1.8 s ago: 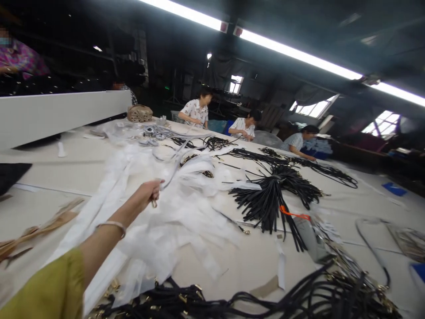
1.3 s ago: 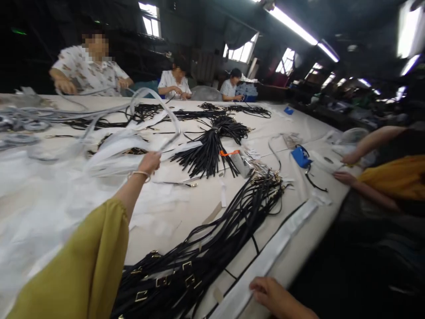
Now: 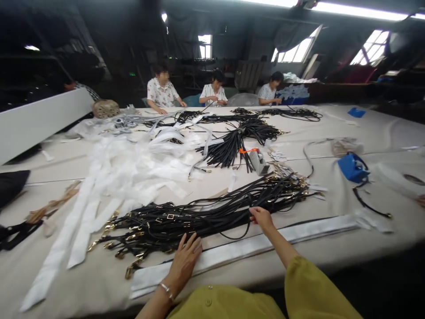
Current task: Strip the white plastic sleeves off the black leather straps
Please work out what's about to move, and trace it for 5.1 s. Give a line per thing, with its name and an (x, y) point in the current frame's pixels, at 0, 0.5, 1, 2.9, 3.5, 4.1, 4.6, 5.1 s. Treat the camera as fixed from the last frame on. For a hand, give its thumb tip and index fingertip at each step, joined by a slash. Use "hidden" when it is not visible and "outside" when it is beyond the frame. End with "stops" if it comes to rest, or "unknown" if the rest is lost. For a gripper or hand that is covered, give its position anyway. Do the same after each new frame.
bundle of flat white plastic sleeves: (252, 248) (252, 248) (252, 248) hidden hidden (48, 213) (51, 220) (45, 216)
left hand: (193, 256)/(204, 250) (197, 271)/(204, 254) (207, 268)/(207, 256) (124, 316)/outside unknown
right hand: (249, 208)/(250, 212) (261, 221)/(261, 211) (263, 253)/(256, 239) unknown

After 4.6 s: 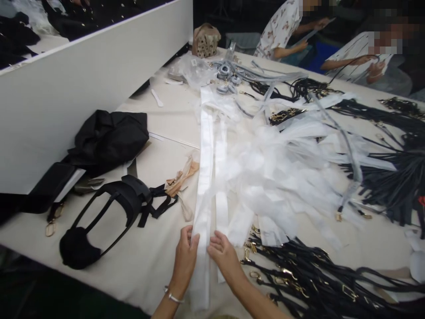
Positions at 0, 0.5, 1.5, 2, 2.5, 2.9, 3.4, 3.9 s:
bundle of flat white plastic sleeves: (204, 208) (207, 208) (212, 192) stops
translucent white plastic sleeve: hidden hidden (307, 236) (324, 233) (314, 197) hidden hidden hidden
translucent white plastic sleeve: hidden hidden hidden hidden hidden (264, 221) (235, 221) (232, 228)
right hand: (207, 245)/(213, 232) (213, 233)/(216, 237) (356, 175)/(361, 182) outside (415, 173)/outside (274, 213)/(268, 230) (298, 160)/(299, 160) (292, 170)/(293, 156)

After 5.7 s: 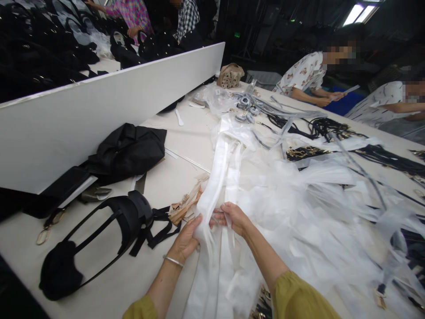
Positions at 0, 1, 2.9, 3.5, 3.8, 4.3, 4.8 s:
translucent white plastic sleeve: hidden hidden (181, 258) (193, 250) (190, 249) (196, 250) (195, 275)
left hand: (203, 214)/(206, 215) (205, 214)/(205, 209) (200, 222)/(202, 222) (206, 217)/(202, 217) (210, 222)/(201, 230) (199, 209)/(198, 215) (199, 238)/(201, 234)
right hand: (220, 206)/(222, 208) (207, 219)/(209, 225) (211, 208)/(207, 200) (215, 215)/(208, 216) (211, 217)/(208, 215) (218, 226)/(225, 236) (233, 207)/(224, 213)

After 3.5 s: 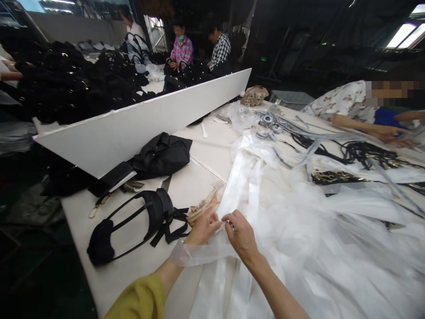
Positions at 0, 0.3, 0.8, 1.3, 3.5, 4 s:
bundle of flat white plastic sleeves: (229, 204) (229, 204) (229, 204) (229, 204) (229, 204) (240, 220)
translucent white plastic sleeve: (206, 253) (204, 251) (209, 254) (207, 275) (229, 229) (231, 238)
left hand: (221, 224)/(217, 223) (224, 229)/(215, 235) (216, 215)/(214, 221) (213, 241)/(215, 239) (229, 231)/(228, 235) (227, 222)/(230, 224)
right hand: (230, 224)/(223, 223) (226, 224)/(223, 223) (232, 236)/(238, 248) (249, 218)/(239, 223) (234, 234)/(229, 233) (232, 241)/(233, 238)

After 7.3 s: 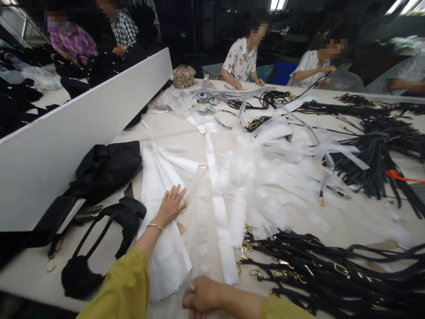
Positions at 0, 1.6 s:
left hand: (185, 203)/(186, 190) (230, 233)/(232, 211)
right hand: (187, 312)/(187, 314) (378, 318)/outside

